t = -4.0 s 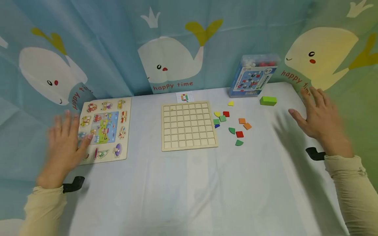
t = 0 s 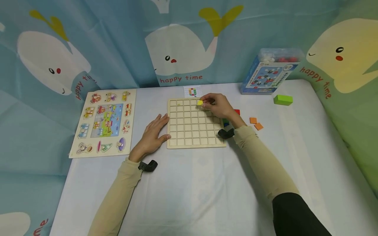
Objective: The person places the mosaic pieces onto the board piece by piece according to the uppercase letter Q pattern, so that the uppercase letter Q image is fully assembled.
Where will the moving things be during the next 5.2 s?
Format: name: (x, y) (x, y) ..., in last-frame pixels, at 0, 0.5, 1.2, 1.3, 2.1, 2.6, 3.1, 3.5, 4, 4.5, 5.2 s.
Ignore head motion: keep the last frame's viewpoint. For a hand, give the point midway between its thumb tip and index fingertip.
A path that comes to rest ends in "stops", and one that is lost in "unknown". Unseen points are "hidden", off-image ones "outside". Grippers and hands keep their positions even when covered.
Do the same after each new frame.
yellow quarter-circle mosaic tile: (200, 102) (187, 105) (187, 108) stops
red square mosaic tile: (237, 111) (237, 111) (237, 111) (237, 111) (237, 111) (237, 111) (237, 111) (237, 111) (236, 111) (238, 108) (208, 102)
right hand: (209, 103) (196, 105) (196, 108) (195, 108) (194, 109) (195, 108) (213, 103) (245, 106) (245, 112) (246, 110) (217, 102)

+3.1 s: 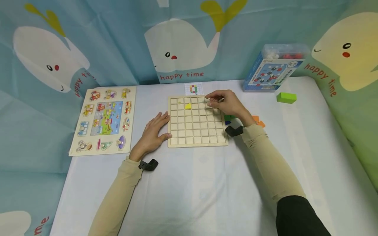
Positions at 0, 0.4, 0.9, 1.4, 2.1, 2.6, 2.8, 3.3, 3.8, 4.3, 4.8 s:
red square mosaic tile: (238, 110) (238, 110) (238, 109) (240, 106) (209, 100) (197, 103) (196, 104) stops
right hand: (214, 101) (247, 104) (247, 110) (248, 108) (218, 99) (206, 102) (205, 104) (204, 105) (204, 105) (205, 104) (232, 102)

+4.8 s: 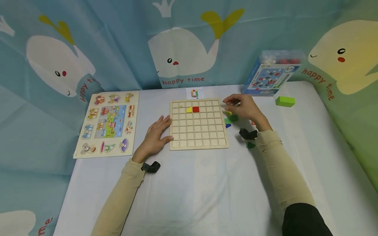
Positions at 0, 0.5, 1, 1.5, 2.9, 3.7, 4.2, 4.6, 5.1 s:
yellow quarter-circle mosaic tile: (228, 113) (228, 113) (229, 113) (232, 112) (229, 112) (215, 107) (205, 107) stops
right hand: (232, 106) (237, 112) (236, 114) (240, 115) (236, 113) (222, 108) (212, 108) stops

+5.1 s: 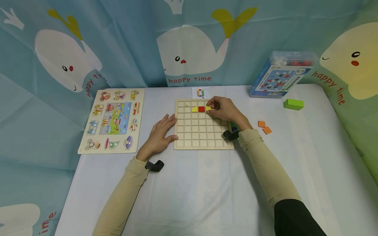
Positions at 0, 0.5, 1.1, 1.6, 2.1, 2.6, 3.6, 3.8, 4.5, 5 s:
green square mosaic tile: (242, 124) (242, 124) (242, 124) (242, 124) (242, 124) (242, 124) (242, 123) (241, 123) (241, 120) (238, 112)
right hand: (215, 109) (216, 110) (216, 110) (219, 108) (236, 115) (254, 118) (251, 124) (251, 123) (250, 121) (247, 113)

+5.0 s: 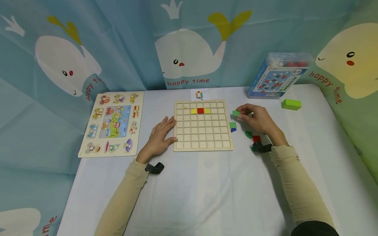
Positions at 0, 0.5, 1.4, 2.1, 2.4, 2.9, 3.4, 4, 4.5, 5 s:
green square mosaic tile: (236, 113) (223, 112) (209, 116) stops
green square mosaic tile: (233, 125) (233, 125) (233, 125) (233, 125) (233, 125) (233, 125) (233, 125) (232, 121) (233, 119) (235, 114)
right hand: (245, 114) (233, 112) (218, 116) (218, 117) (218, 117) (226, 112) (240, 122) (241, 120) (242, 119) (244, 114)

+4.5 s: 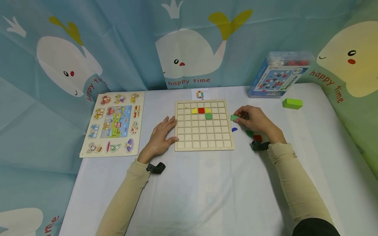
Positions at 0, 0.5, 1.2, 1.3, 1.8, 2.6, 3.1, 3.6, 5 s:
green square mosaic tile: (234, 118) (236, 113) (228, 115) (225, 115) (216, 118) (210, 121) stops
right hand: (242, 118) (245, 113) (237, 114) (235, 114) (225, 116) (219, 121) (218, 122) (218, 123) (266, 121)

